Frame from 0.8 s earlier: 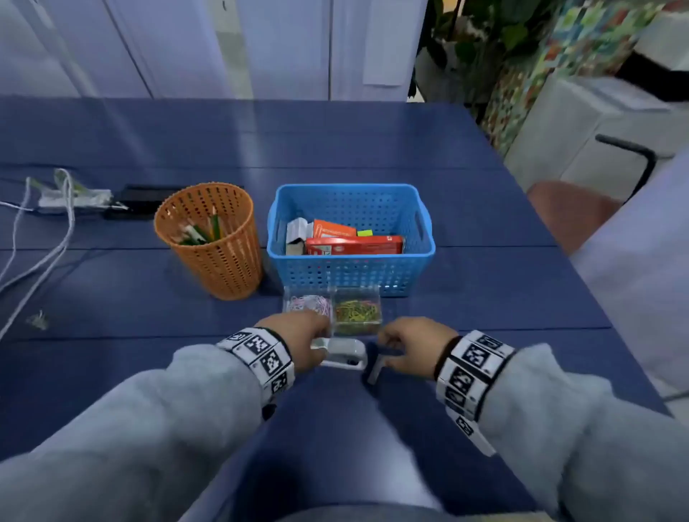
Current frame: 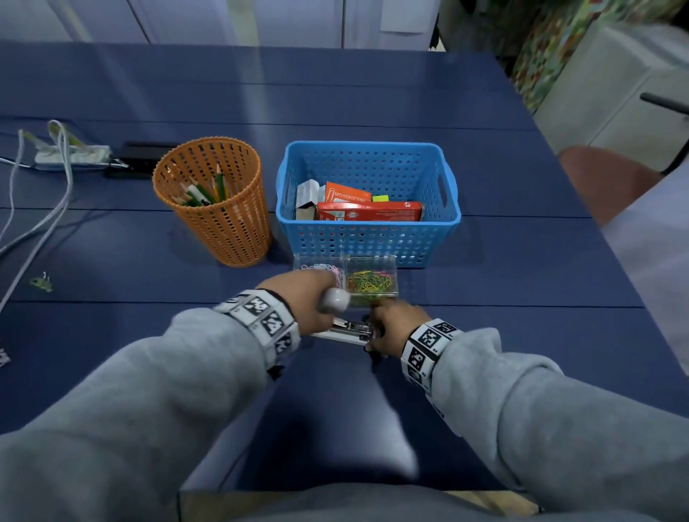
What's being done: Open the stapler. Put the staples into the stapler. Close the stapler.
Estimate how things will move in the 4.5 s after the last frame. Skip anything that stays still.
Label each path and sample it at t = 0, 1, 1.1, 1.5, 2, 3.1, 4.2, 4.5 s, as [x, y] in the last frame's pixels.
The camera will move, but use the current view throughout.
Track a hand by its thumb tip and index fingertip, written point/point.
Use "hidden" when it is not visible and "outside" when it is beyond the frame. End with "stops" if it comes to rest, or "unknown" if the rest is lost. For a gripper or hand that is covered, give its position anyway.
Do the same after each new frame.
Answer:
white stapler: [344, 328] [335, 333] [336, 334] [335, 333] [335, 334] [330, 336] stops
strip of staples: [389, 342] [389, 342] [389, 342] [391, 334] [384, 330] [350, 328] hidden hidden
left hand: [333, 319]/[333, 303] [303, 341]/[312, 321] [304, 341]/[312, 322] [304, 341]/[312, 323] [303, 341]/[313, 324] [305, 345]/[314, 329] [255, 339]/[253, 319] [281, 320]/[280, 302]
right hand: [366, 349]/[370, 329] [401, 338]/[379, 323] [411, 341]/[384, 326] [396, 334]/[395, 333] [386, 337]/[373, 325] [351, 334]/[346, 326] [356, 338]/[357, 324] [358, 339]/[359, 327]

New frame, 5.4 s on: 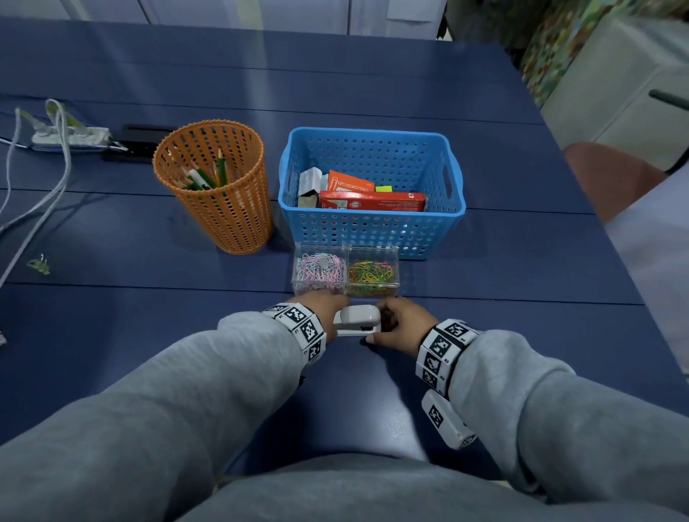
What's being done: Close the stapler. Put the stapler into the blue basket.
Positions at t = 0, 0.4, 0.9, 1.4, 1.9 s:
white stapler: [356, 320] [355, 323] [372, 300] [384, 207] [386, 188]
left hand: [336, 333]/[345, 311] [334, 333]/[340, 315] [353, 316]/[355, 301] [367, 226]/[370, 190] [310, 215]/[312, 209]
right hand: [364, 341]/[369, 317] [358, 330]/[368, 314] [373, 308]/[378, 292] [398, 209]/[400, 203] [390, 172]/[410, 173]

